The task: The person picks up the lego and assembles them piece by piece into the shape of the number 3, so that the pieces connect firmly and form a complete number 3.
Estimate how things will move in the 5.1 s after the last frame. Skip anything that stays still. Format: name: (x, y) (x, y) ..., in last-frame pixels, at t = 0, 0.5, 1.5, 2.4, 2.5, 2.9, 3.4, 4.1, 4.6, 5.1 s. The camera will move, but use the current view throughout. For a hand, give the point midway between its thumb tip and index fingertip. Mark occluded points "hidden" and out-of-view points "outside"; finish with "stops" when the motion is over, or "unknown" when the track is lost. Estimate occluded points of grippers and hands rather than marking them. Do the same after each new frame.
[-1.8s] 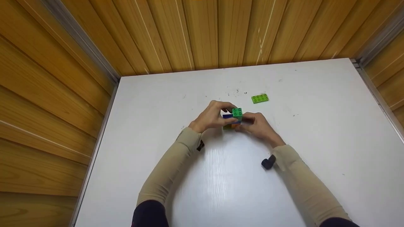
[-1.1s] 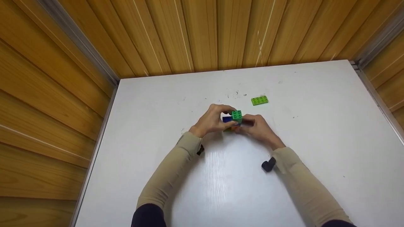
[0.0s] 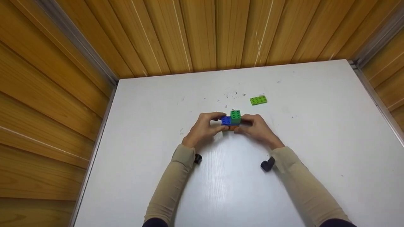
right hand: (237, 127) (237, 127) (239, 126) (256, 107) (258, 105) (261, 101) (263, 101) (263, 102) (264, 100) (264, 96)

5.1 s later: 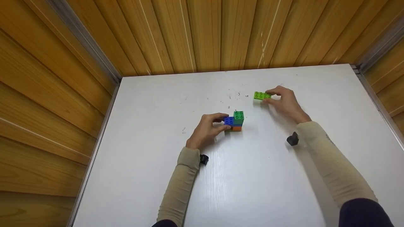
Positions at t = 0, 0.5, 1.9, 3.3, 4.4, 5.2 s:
lime green flat lego plate: (263, 96) (258, 94) (238, 107) (235, 114) stops
right hand: (268, 98) (263, 97) (243, 111) (240, 117) stops

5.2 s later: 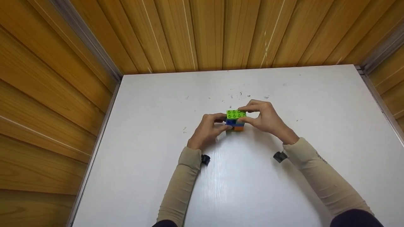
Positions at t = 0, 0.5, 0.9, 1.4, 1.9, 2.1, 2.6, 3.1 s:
multicolored lego brick stack: (236, 124) (236, 124) (236, 124) (236, 124) (236, 122) (237, 120) (237, 117) (237, 115)
lime green flat lego plate: (237, 114) (237, 114) (236, 114) (237, 115) (238, 108) (238, 105) (237, 100) (236, 98)
left hand: (234, 124) (234, 124) (234, 124) (233, 124) (233, 119) (233, 118) stops

